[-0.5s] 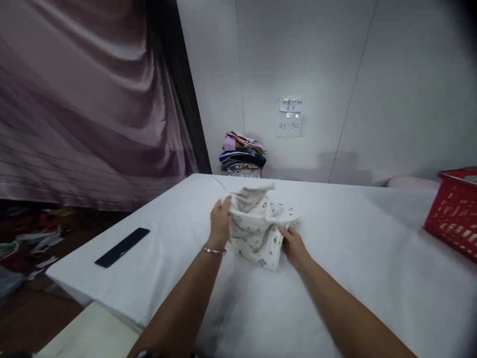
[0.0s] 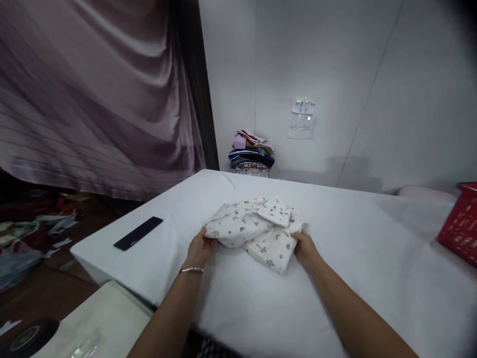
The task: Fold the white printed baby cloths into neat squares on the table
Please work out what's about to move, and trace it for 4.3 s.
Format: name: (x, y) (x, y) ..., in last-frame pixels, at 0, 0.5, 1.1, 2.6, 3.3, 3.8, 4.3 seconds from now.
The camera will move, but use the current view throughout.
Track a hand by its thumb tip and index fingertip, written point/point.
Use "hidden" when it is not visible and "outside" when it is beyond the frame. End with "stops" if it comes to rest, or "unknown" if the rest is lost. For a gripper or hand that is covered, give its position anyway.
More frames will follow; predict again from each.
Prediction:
white printed baby cloth: (255, 231) (291, 262) (288, 258) (276, 265) (271, 265) (308, 116) (279, 212)
right hand: (290, 235)/(290, 228) (362, 238)/(360, 230) (337, 245)/(340, 242) (331, 263)/(333, 243) (345, 293)/(335, 267) (424, 71)/(432, 67) (323, 229)/(314, 229)

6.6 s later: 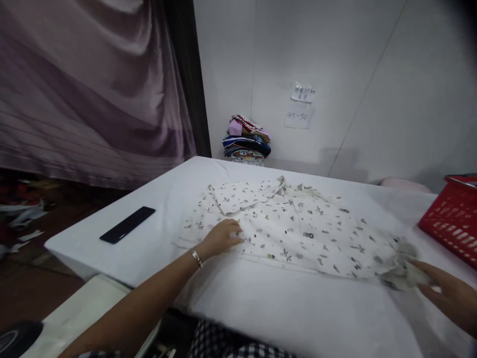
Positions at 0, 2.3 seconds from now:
white printed baby cloth: (291, 227) (306, 179)
left hand: (243, 240)/(242, 234) (283, 92)/(276, 82)
right hand: (412, 272)/(405, 264) (404, 100)/(393, 96)

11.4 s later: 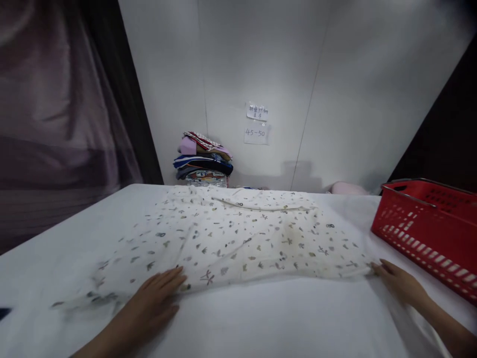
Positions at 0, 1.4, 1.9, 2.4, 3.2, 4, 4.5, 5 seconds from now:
white printed baby cloth: (235, 241) (239, 299) (246, 264) (249, 252) (252, 260) (226, 324) (226, 314) (229, 330)
left hand: (171, 307)/(186, 280) outside (239, 234)/(239, 229) (248, 231)/(247, 229) (260, 238)/(262, 233) (297, 310)/(286, 289) (285, 300)/(294, 296) (312, 333)/(326, 330)

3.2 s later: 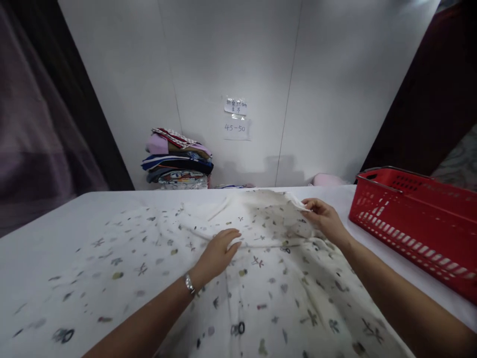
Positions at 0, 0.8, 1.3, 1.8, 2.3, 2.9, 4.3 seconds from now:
white printed baby cloth: (231, 268) (200, 354) (200, 341) outside outside outside outside
left hand: (240, 243)/(242, 236) (280, 320)/(267, 300) (268, 309)/(277, 303) (295, 348)/(309, 341) (298, 342)/(293, 338) (285, 324)/(277, 331) (288, 287)/(294, 280)
right hand: (303, 213)/(306, 212) (286, 290)/(286, 264) (288, 297)/(283, 286) (298, 307)/(296, 303) (295, 317)/(282, 311) (297, 342)/(279, 326) (385, 304)/(369, 291)

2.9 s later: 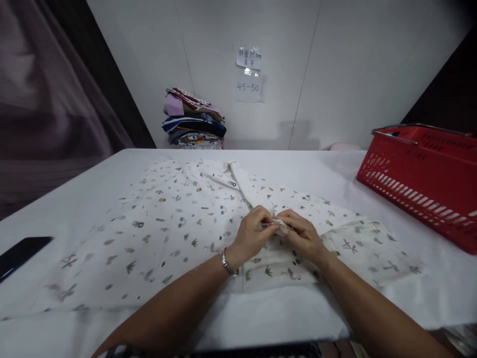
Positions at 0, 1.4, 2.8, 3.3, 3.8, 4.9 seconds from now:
white printed baby cloth: (218, 236) (230, 238) (235, 237) (235, 233) (236, 244) (236, 243)
left hand: (276, 224)/(271, 227) (282, 203)/(287, 200) (238, 195)/(241, 190) (237, 196)/(238, 197) (209, 173)/(211, 180) (226, 218)/(221, 224)
right hand: (283, 228)/(272, 221) (352, 203)/(343, 199) (397, 185)/(382, 180) unknown

